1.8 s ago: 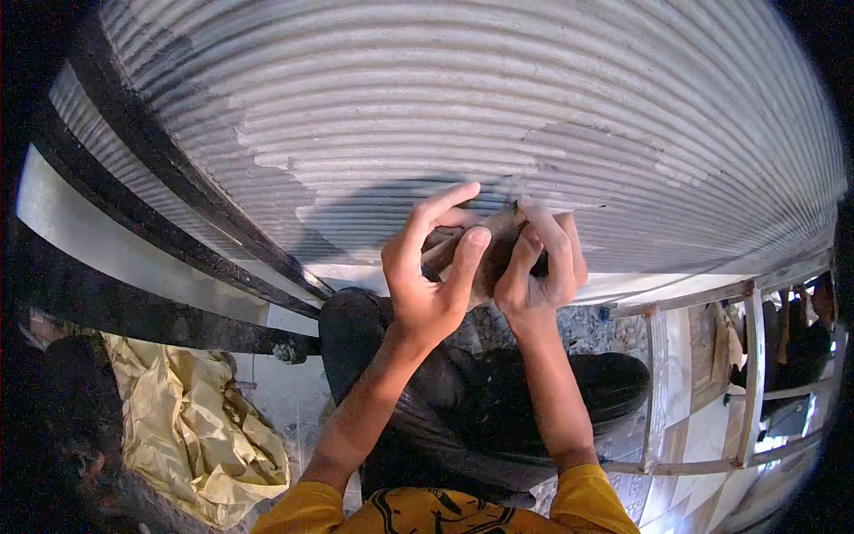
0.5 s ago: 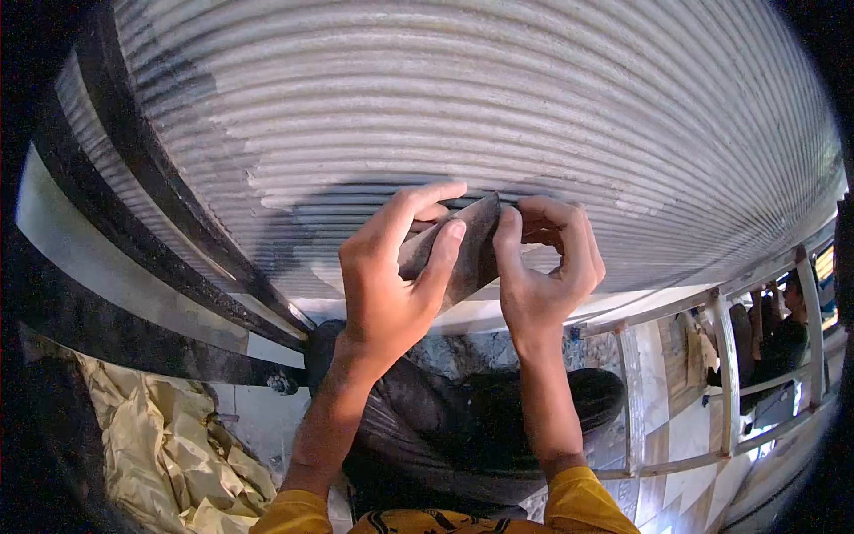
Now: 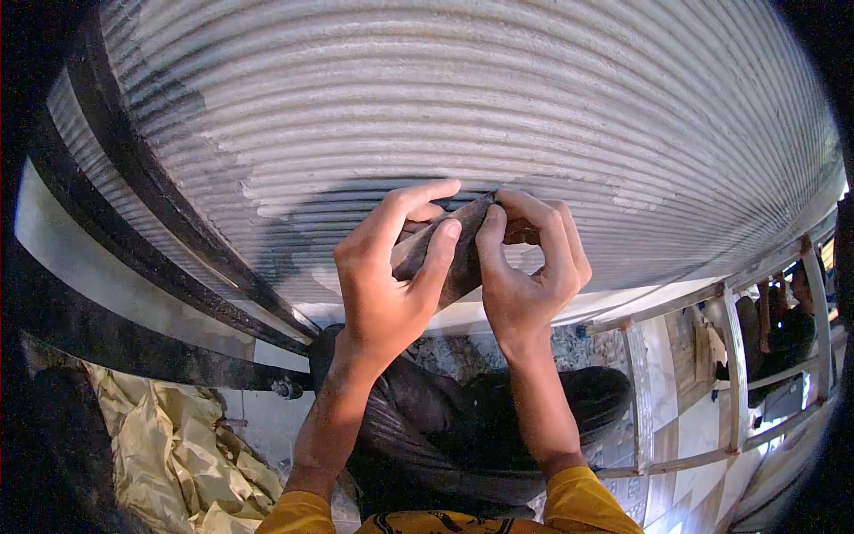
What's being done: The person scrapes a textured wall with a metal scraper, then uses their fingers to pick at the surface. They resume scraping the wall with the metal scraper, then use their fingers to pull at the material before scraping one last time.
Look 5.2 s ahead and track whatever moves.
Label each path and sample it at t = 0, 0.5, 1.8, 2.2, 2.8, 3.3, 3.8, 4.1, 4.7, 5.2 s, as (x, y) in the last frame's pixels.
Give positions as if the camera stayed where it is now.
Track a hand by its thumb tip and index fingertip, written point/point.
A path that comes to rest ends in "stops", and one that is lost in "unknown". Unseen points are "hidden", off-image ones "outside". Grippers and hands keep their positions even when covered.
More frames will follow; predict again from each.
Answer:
rusty metal scraper: (451, 251) (465, 263) (417, 280) (445, 278) (456, 257) (465, 257) (465, 267) (467, 270) (479, 262) (471, 266)
left hand: (447, 222)/(445, 184) (463, 237)/(469, 197) (409, 251)/(404, 223) (436, 247)/(432, 219) (457, 211)/(460, 173) (473, 204)/(463, 178) (468, 207)/(463, 173) (474, 212)/(470, 174) (486, 207)/(471, 172) (468, 213)/(463, 178)
right hand: (495, 210)/(509, 197) (513, 224)/(520, 209) (550, 235)/(574, 244) (593, 252)/(597, 265) (494, 225)/(506, 205) (508, 220)/(510, 207) (513, 223)/(509, 214) (519, 219)/(518, 209) (525, 222)/(525, 205) (516, 225)/(522, 197)

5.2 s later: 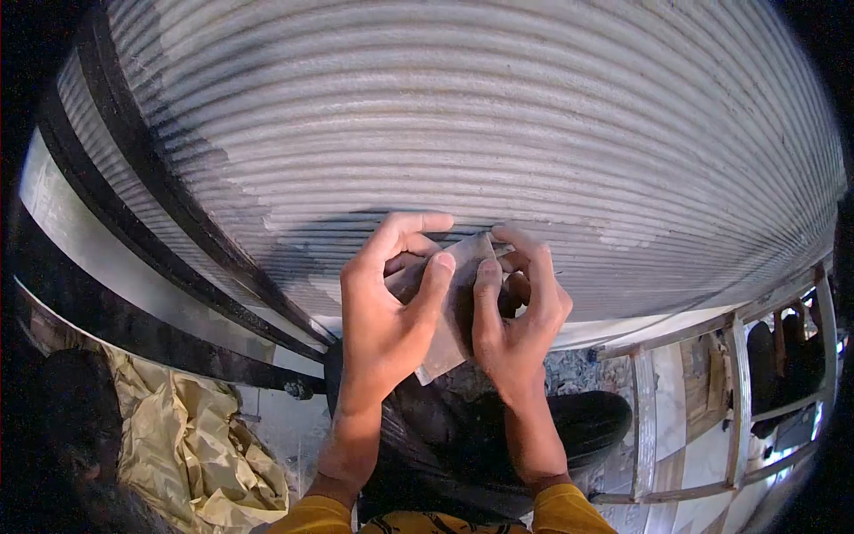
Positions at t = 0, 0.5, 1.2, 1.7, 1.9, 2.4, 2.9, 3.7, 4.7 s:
rusty metal scraper: (448, 302) (450, 299) (451, 298) (443, 299) (451, 295) (462, 295) (403, 358) (430, 377) (448, 307)
left hand: (446, 257)/(445, 225) (454, 250)/(447, 224) (449, 251)/(443, 220) (439, 261)/(432, 231) (447, 254)/(442, 223) (459, 258)/(453, 224) (383, 330)/(372, 314) (418, 358)/(405, 347) (448, 303)/(435, 279)
right hand: (495, 266)/(501, 240) (492, 262)/(500, 239) (494, 263)/(493, 235) (495, 260)/(513, 246) (493, 251)/(506, 239) (503, 258)/(505, 239) (494, 237)/(512, 241) (459, 344)/(462, 331) (489, 283)/(491, 275)

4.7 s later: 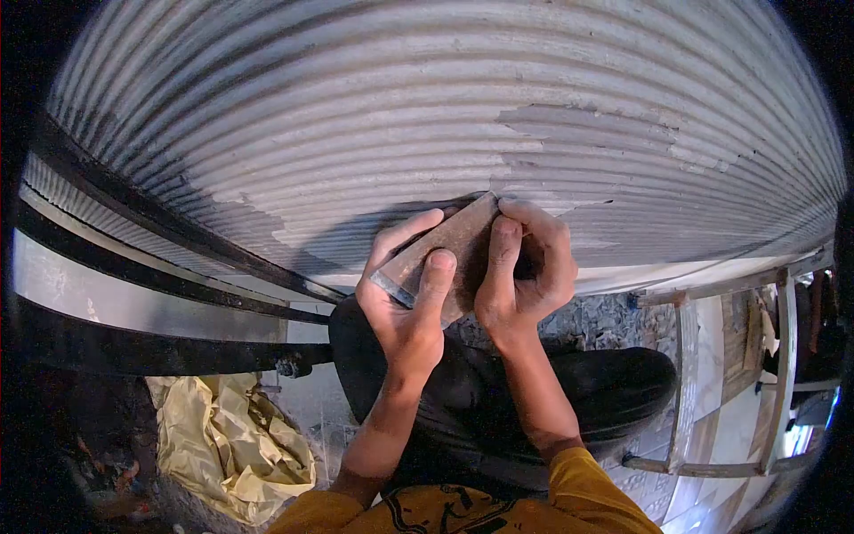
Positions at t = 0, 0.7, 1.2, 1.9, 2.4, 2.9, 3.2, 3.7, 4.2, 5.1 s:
rusty metal scraper: (446, 259) (449, 260) (451, 257) (457, 256) (467, 252) (481, 254) (487, 256) (484, 258) (501, 261) (420, 349)
left hand: (444, 254)/(427, 219) (448, 257)/(431, 222) (448, 252)/(431, 219) (453, 253)/(433, 218) (459, 242)/(433, 213) (469, 246)/(478, 203) (468, 248)/(488, 200) (486, 249)/(485, 198) (484, 250)/(510, 203) (396, 323)/(391, 308)
right hand: (505, 220)/(508, 208) (506, 222)/(508, 212) (505, 222)/(507, 211) (517, 216)/(518, 203) (515, 220)/(518, 199) (524, 215)/(521, 207) (514, 218)/(517, 201) (521, 222)/(521, 206) (528, 227)/(536, 213) (552, 215)/(569, 219)

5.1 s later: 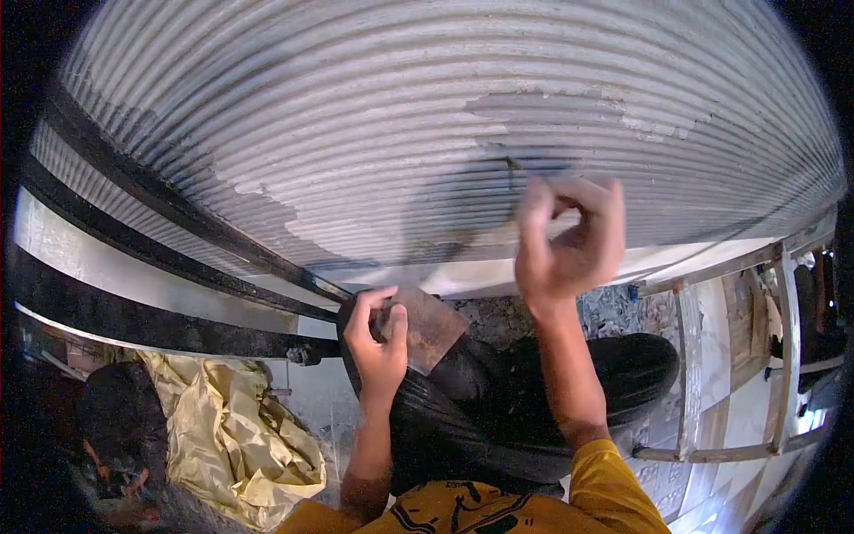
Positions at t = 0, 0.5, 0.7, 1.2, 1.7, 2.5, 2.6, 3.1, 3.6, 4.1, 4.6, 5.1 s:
rusty metal scraper: (422, 328) (435, 345) (437, 349) (455, 340) (630, 233) (670, 172) (673, 172) (680, 173) (694, 195) (698, 226) (694, 227) (688, 231)
left hand: (399, 304)/(393, 291) (419, 329)/(414, 319) (426, 332)/(421, 322) (434, 321)/(429, 303) (588, 237)/(574, 180) (661, 166)/(637, 98) (667, 169)/(642, 101) (676, 150)/(656, 93) (693, 97)/(712, 83) (708, 89)/(722, 81) (714, 48)/(734, 17) (646, 134)/(682, 97)
right hand: (525, 188)/(537, 187) (507, 182)/(533, 166) (600, 220)/(628, 227) (508, 279)/(520, 250) (648, 226)/(660, 176) (676, 177)/(689, 131) (681, 176)/(688, 134) (688, 176)/(697, 139) (721, 174)/(723, 151) (725, 193)/(722, 181) (724, 194)/(723, 188) (725, 199)/(717, 195)

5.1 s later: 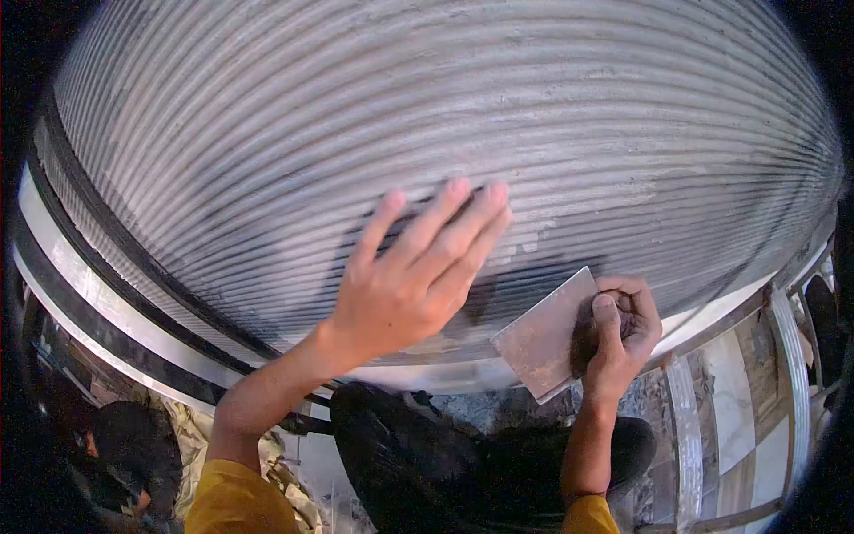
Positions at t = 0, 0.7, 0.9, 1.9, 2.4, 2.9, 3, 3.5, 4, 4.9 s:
rusty metal scraper: (552, 335) (549, 340) (552, 277) (528, 275) (459, 322) (550, 262) (539, 258) (508, 227) (518, 247) (516, 260)
left hand: (465, 264)/(494, 218) (486, 263)/(497, 219) (501, 288)/(502, 241) (426, 269)/(432, 239) (426, 331)/(410, 307) (428, 289)/(432, 265) (439, 287)/(433, 264) (425, 289)/(431, 258) (422, 293)/(427, 262) (424, 294)/(436, 263)
right hand: (601, 292)/(601, 287) (602, 295)/(599, 289) (596, 230)/(590, 221) (566, 220)/(555, 202) (463, 377)/(492, 278) (519, 285)/(561, 256) (511, 282)/(552, 250) (499, 261)/(533, 227) (510, 264)/(525, 261) (503, 281)/(522, 251)

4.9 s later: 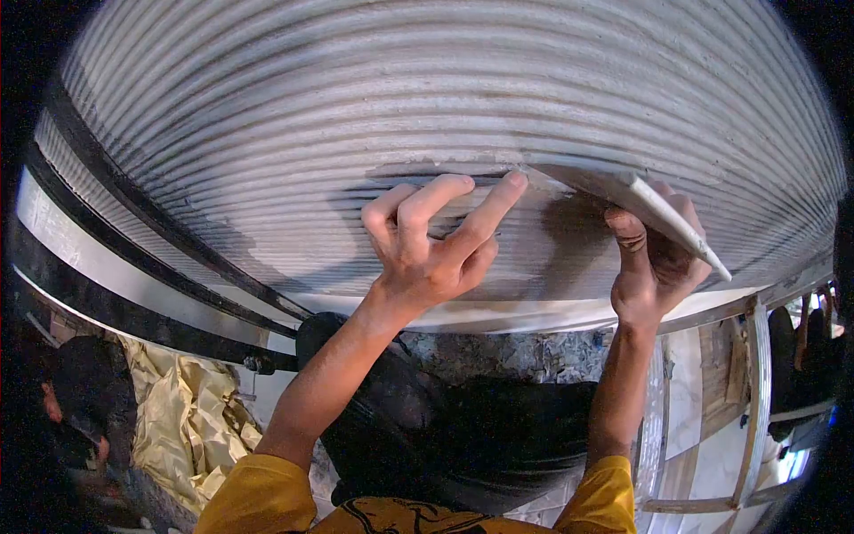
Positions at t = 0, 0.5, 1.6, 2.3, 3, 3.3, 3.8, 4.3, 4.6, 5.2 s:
rusty metal scraper: (621, 207) (616, 194) (624, 208) (611, 227) (617, 173) (614, 185) (636, 181) (631, 175) (631, 185) (648, 216)
right hand: (602, 226)/(628, 199) (603, 205)/(617, 193) (609, 213)/(629, 197) (608, 210)/(618, 196) (595, 201)/(625, 179) (597, 196)/(613, 197) (615, 213)/(646, 184) (605, 207)/(642, 172) (604, 216)/(652, 174) (627, 251)/(649, 225)

